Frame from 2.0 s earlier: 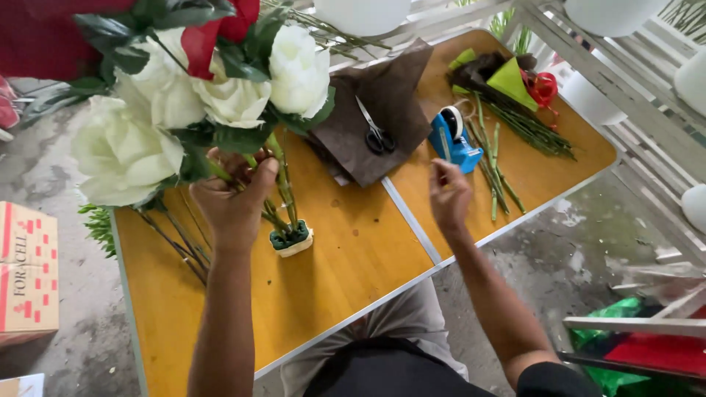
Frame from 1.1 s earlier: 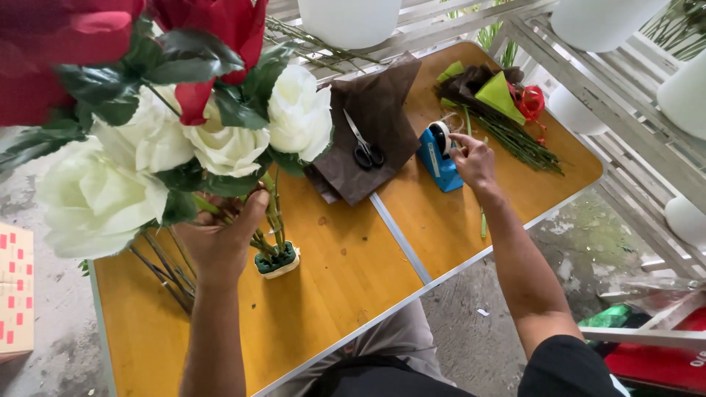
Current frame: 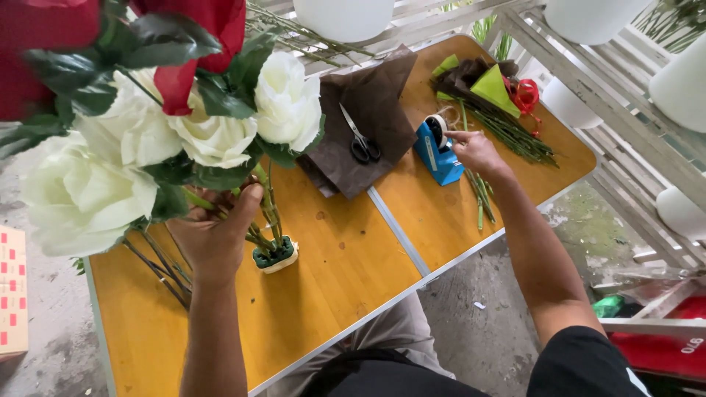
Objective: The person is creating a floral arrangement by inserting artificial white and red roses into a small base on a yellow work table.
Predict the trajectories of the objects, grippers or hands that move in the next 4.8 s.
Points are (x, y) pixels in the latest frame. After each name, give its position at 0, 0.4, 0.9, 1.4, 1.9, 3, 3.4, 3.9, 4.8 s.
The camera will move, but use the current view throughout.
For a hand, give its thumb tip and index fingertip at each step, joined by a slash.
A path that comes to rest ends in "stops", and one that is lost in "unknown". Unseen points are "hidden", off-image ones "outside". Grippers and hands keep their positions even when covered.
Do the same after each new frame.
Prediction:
bouquet of red and white artificial roses: (171, 119) (168, 127) (173, 126) (172, 132) (164, 141) (194, 123) (183, 106) (199, 119) (209, 123)
left hand: (255, 190)/(223, 164) (258, 182)/(232, 168) (256, 185)/(238, 173) (255, 190)/(231, 171) (253, 192)/(228, 175) (252, 195)/(241, 188) (249, 189)/(236, 178) (253, 193)/(243, 183) (251, 196)/(249, 186)
right hand: (452, 148)/(440, 133) (460, 158)/(447, 142) (462, 155)/(449, 140) (461, 163)/(456, 153) (461, 176)/(457, 165) (335, 215)/(354, 162) (297, 210)/(300, 194) (285, 211)/(298, 209) (284, 206)/(298, 204)

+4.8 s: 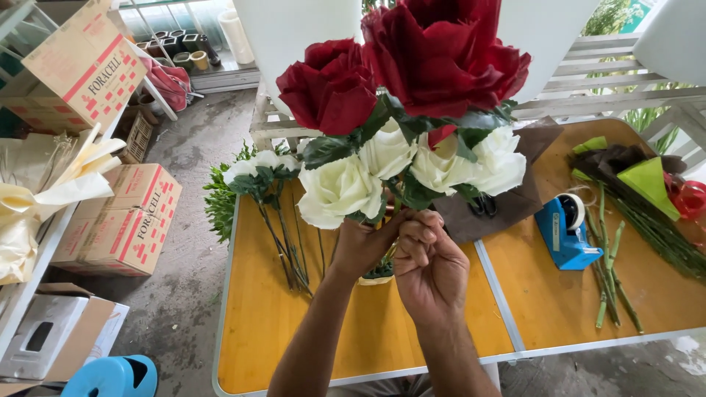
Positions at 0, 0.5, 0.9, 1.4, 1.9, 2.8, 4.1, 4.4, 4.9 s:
bouquet of red and white artificial roses: (399, 143) (396, 137) (425, 151) (364, 155) (373, 159) (390, 166) (412, 166) (420, 190) (349, 166)
left hand: (410, 208)/(409, 200) (421, 207)/(414, 186) (421, 217)/(410, 193) (386, 228)/(382, 203) (384, 232)/(393, 208) (383, 232)/(396, 206) (408, 233)/(401, 200) (422, 252)/(412, 217) (402, 243)/(386, 208)
right hand: (433, 226)/(444, 228) (436, 236)/(440, 218) (446, 222)/(447, 212) (427, 231)/(433, 226) (429, 235)/(436, 234) (429, 233)/(436, 227) (443, 238)/(450, 235) (444, 246)/(448, 243) (429, 233)/(430, 227)

